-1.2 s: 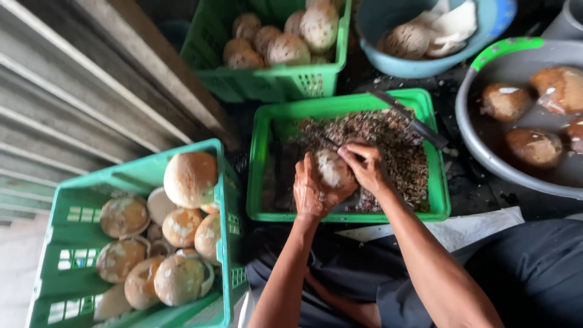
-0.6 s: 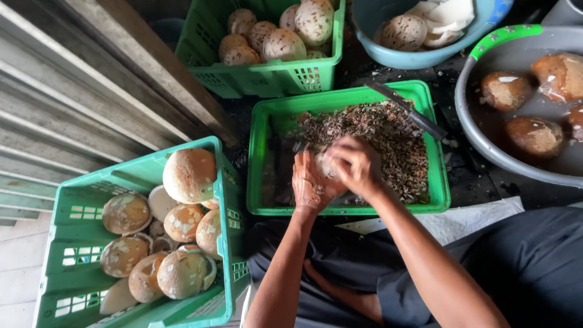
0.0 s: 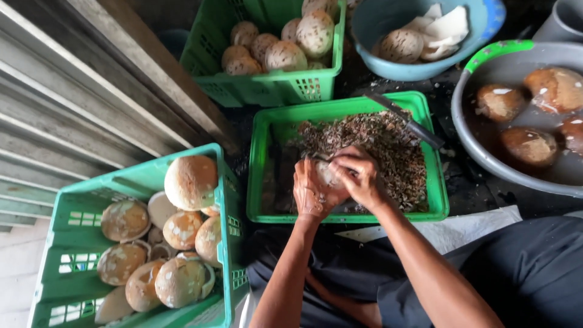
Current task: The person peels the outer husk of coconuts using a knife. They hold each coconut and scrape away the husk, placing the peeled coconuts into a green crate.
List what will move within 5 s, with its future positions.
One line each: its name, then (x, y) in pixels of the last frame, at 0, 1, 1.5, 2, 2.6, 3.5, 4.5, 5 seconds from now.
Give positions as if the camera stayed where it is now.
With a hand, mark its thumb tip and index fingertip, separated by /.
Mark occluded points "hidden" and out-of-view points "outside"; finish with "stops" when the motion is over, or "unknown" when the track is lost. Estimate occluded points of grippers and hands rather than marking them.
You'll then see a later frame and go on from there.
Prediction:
small dark peeling knife: (330, 162) (316, 165) (322, 147) (338, 153) (323, 164) (332, 153) (343, 154) (328, 151)
left hand: (345, 189)/(312, 154) (350, 194)/(317, 157) (347, 193)/(317, 156) (348, 191)/(317, 156) (350, 200)/(318, 156) (349, 199)/(318, 156) (353, 197)/(311, 158) (352, 192)/(316, 161)

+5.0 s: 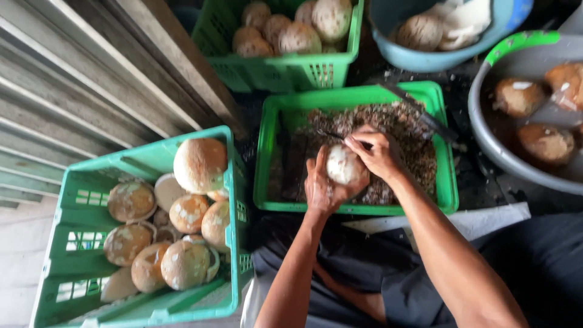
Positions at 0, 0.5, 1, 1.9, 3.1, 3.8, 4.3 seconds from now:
small dark peeling knife: (341, 138) (365, 158) (340, 148) (367, 148) (351, 153) (360, 151) (340, 149)
left hand: (364, 181)/(328, 149) (358, 187)/(333, 143) (363, 182)/(336, 145) (368, 182)/(337, 148) (371, 184)/(336, 138) stops
right hand: (345, 148)/(344, 146) (361, 153)/(361, 152) (349, 148)/(347, 147) (361, 149)/(359, 146) (364, 158)/(363, 154) (358, 144)/(356, 143) (359, 154)/(357, 149)

